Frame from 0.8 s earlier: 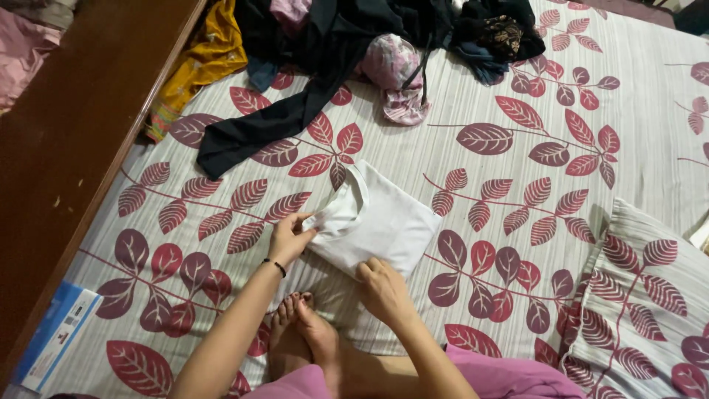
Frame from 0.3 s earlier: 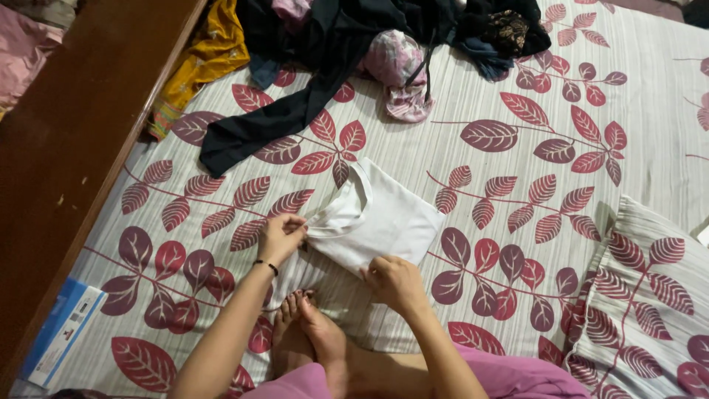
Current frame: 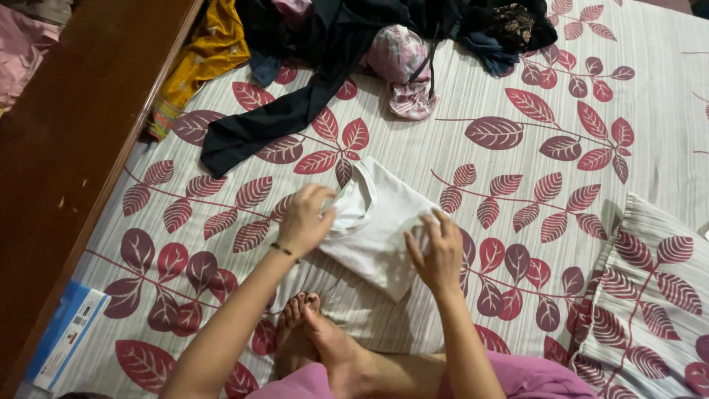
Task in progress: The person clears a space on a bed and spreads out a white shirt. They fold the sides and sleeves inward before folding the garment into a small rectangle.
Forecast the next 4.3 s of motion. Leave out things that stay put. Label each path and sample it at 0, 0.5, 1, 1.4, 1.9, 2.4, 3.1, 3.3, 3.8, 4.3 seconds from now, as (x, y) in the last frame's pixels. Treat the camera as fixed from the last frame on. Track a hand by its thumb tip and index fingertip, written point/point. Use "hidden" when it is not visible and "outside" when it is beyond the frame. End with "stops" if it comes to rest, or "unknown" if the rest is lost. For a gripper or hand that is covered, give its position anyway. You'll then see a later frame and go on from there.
left hand: (330, 209)/(332, 196) (363, 170)/(365, 162) (358, 172)/(356, 170) (390, 236)/(391, 233) (394, 312)/(387, 307) (395, 315)/(390, 315) (369, 259)/(372, 218) (361, 222)/(360, 207) (353, 211)/(349, 196) (375, 207)/(379, 196)
right hand: (407, 231)/(424, 217) (441, 227)/(438, 220) (441, 230)/(438, 218) (443, 225)/(449, 217) (455, 229)/(464, 215) (456, 221)/(472, 215) (396, 239)/(412, 210) (392, 240)/(410, 210) (381, 247)/(402, 213) (382, 245)/(401, 213)

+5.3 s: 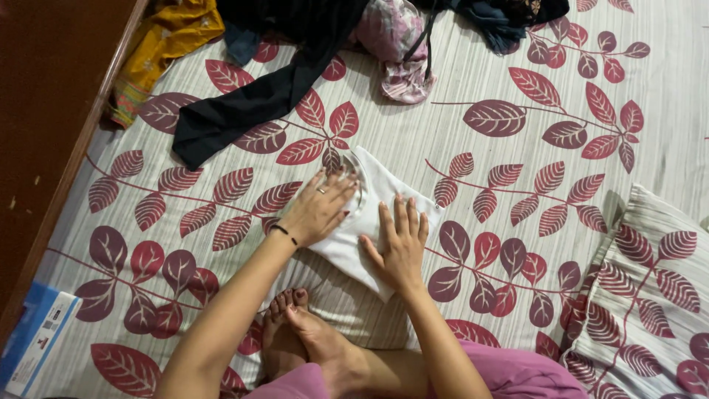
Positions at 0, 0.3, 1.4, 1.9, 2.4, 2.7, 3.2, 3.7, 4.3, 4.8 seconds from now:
left hand: (346, 213)/(355, 184) (346, 237)/(348, 214) (346, 219)/(337, 215) (328, 213)/(313, 193) (308, 229)/(298, 233) (307, 230)/(304, 226) (312, 230)/(309, 223) (312, 229)/(311, 214) (334, 224)/(337, 202) (323, 217)/(317, 206)

